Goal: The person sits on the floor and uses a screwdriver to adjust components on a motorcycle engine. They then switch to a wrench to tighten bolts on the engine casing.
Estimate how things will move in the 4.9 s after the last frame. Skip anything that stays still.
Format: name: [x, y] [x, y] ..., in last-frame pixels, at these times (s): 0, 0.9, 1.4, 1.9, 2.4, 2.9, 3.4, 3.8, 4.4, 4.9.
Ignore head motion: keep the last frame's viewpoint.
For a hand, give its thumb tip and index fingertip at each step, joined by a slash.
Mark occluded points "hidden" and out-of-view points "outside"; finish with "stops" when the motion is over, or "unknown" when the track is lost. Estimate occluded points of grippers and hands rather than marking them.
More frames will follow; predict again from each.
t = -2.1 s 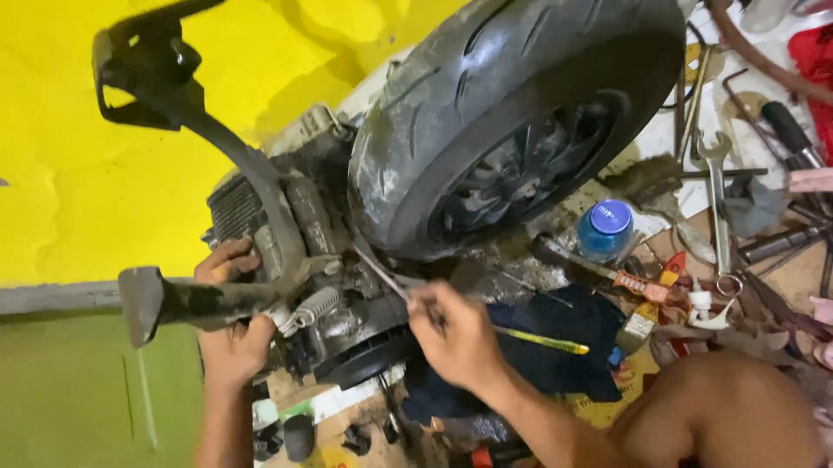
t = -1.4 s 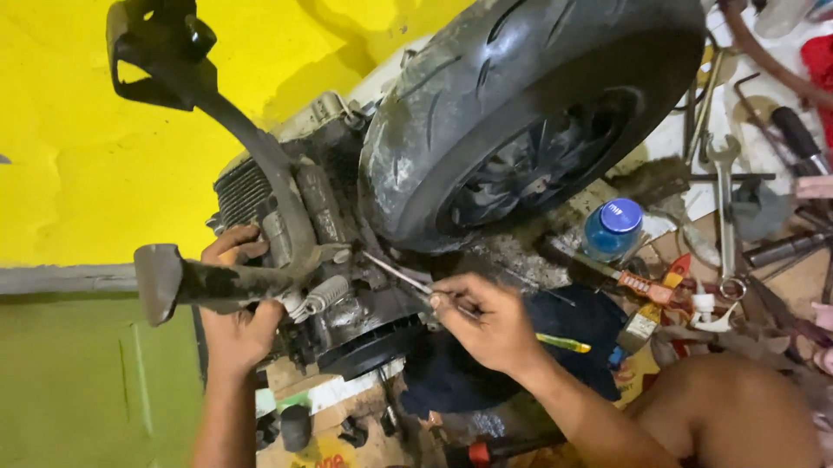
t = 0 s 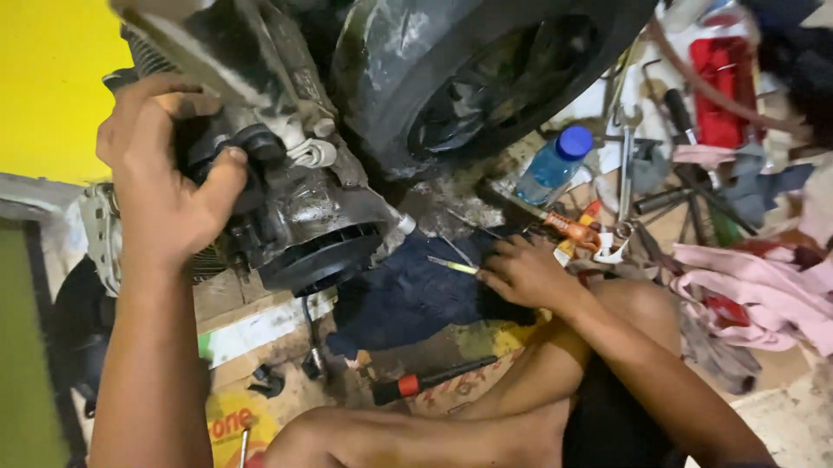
thin silver metal rod tool: [459, 252] [464, 282] stops
slim dark-handled tool: [475, 226] [501, 246] [346, 307] [315, 229] [323, 216] [323, 220] [323, 214] [307, 214] [290, 230] [290, 226]
left hand: [233, 159]/[210, 116] [172, 157]/[156, 122] [267, 353]/[261, 338] [306, 313]/[305, 297] [317, 310]/[316, 294] [322, 308]/[324, 292] [328, 307]/[329, 291] [324, 307]/[327, 291] [333, 304]/[334, 287] [337, 305]/[339, 291]
right hand: [479, 275]/[492, 271] [495, 254]/[479, 252] [350, 367]/[319, 245] [305, 225]/[295, 204] [304, 198]/[302, 173] [310, 193]/[330, 208] [305, 207]/[319, 203] [311, 194]/[326, 208] [272, 209]/[301, 224] [269, 211]/[287, 198]

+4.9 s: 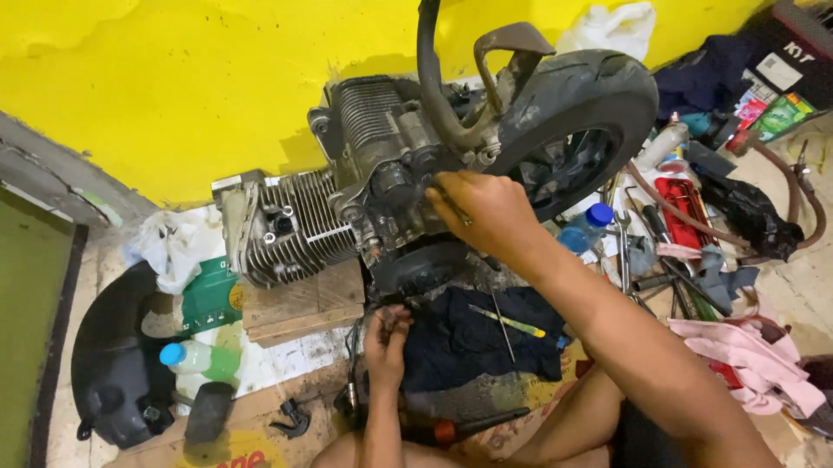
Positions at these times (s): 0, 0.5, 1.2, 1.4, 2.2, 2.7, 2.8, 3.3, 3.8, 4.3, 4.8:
slim dark-handled tool: [449, 204] [452, 206] [470, 213] [455, 225] [464, 207] [453, 234] [467, 225] [495, 218] [503, 234] [494, 227] [501, 242]
left hand: [402, 323]/[404, 311] [402, 321]/[404, 309] [405, 322]/[405, 310] [408, 323]/[411, 310] [411, 321]/[412, 311] [416, 322]/[416, 313] [415, 327]/[417, 317] [417, 325]/[417, 316] [424, 327]/[425, 318] [427, 335]/[426, 330] [402, 382]/[401, 373]
right hand: [432, 195]/[441, 191] [429, 199]/[431, 201] [460, 215]/[470, 220] [444, 221]/[453, 228] [448, 208]/[458, 210] [436, 230]/[442, 242] [448, 225]/[459, 234] [478, 218]/[481, 220] [476, 228]/[475, 219] [480, 217]/[472, 210] [488, 234]/[485, 238]

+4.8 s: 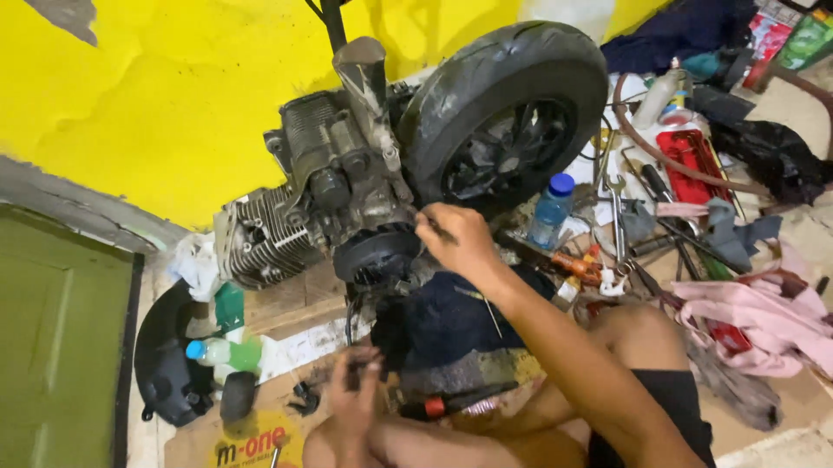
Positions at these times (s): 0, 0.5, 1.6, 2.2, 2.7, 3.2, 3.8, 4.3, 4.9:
slim dark-handled tool: [436, 227] [440, 200] [419, 210] [411, 215] [440, 204] [454, 149] [450, 160] [442, 187] [443, 189]
left hand: [372, 363]/[372, 355] [258, 371]/[244, 349] [311, 144]/[296, 122] [317, 148]/[302, 126] [319, 152]/[305, 130] [324, 153]/[309, 132] [332, 151]/[317, 130] [330, 154]/[315, 133] [333, 158]/[317, 136]
right hand: [420, 222]/[422, 226] [420, 196]/[414, 197] [400, 195]/[394, 195] [401, 203]/[400, 198] [414, 192]/[412, 192] [419, 148]/[419, 155] [421, 158]/[418, 156] [420, 172]/[415, 172] [414, 166]/[406, 168]

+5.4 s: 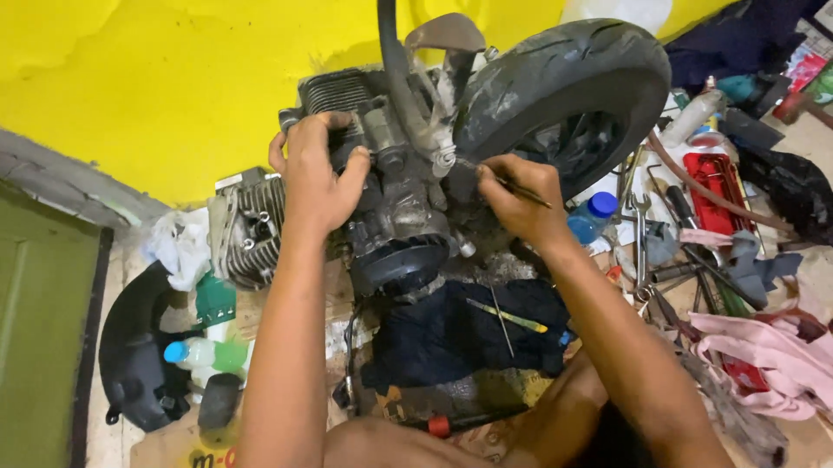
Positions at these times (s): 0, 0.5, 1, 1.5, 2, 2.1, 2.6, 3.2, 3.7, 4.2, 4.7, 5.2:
slim dark-handled tool: [509, 185] [489, 202] [500, 204] [432, 226] [418, 224] [416, 216] [431, 214] [418, 204] [400, 208] [403, 209] [427, 225] [423, 207]
left hand: [363, 152]/[349, 123] [359, 153]/[348, 124] [366, 155]/[352, 126] [364, 151]/[352, 125] [341, 140]/[343, 120] [336, 140]/[339, 117] [345, 143]/[345, 123] [335, 141]/[338, 121] [313, 138]/[329, 116] [328, 140]/[338, 121] [328, 140]/[337, 122] [336, 144]/[341, 126]
right hand: [486, 167]/[480, 166] [467, 193]/[462, 185] [476, 188]/[473, 186] [435, 199]/[439, 209] [413, 214]/[426, 225] [398, 201]/[418, 216] [417, 202]/[428, 221] [401, 200]/[404, 200] [378, 196]/[396, 208] [389, 203]/[395, 197] [407, 205]/[406, 193] [400, 193]/[406, 190]

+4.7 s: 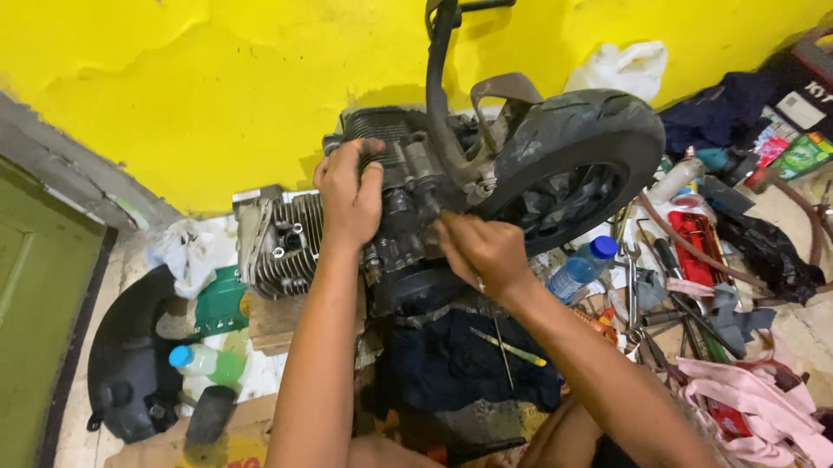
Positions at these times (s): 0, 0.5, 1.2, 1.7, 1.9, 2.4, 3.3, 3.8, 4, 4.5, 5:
slim dark-handled tool: [457, 248] [456, 232] [461, 243] [461, 234] [435, 236] [447, 240] [466, 237] [452, 234] [438, 233] [451, 248] [466, 260]
right hand: [440, 229]/[440, 218] [436, 217]/[441, 215] [446, 222]/[457, 231] [449, 216]/[463, 235] [418, 224]/[427, 241] [431, 230]/[450, 248] [458, 236]/[478, 252] [442, 233]/[461, 240] [424, 240]/[446, 236] [435, 245]/[458, 259] [452, 257]/[458, 259]

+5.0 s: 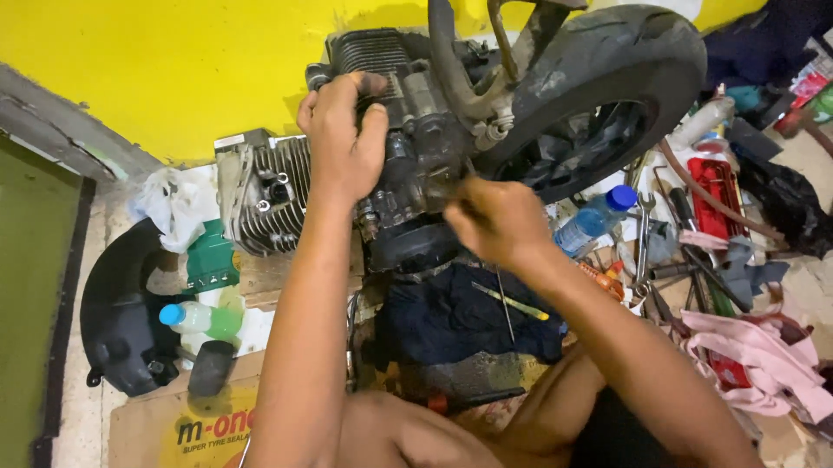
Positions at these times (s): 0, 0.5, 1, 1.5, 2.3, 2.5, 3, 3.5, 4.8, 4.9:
slim dark-handled tool: [471, 212] [464, 212] [460, 218] [477, 209] [487, 220] [480, 221] [503, 205] [494, 218] [484, 235] [479, 229]
left hand: [376, 107]/[384, 92] [376, 108]/[387, 93] [381, 112]/[389, 96] [386, 113]/[391, 95] [384, 115]/[390, 96] [385, 113]/[391, 94] [381, 115]/[389, 94] [384, 117]/[389, 97] [391, 120]/[394, 99] [391, 120]/[393, 100]
right hand: [455, 208]/[462, 211] [451, 207]/[455, 220] [445, 215]/[453, 225] [447, 204]/[456, 216] [460, 220]/[466, 226] [448, 215]/[453, 223] [458, 207]/[454, 210] [450, 217]/[454, 212] [441, 226]/[450, 223] [440, 221]/[448, 218]

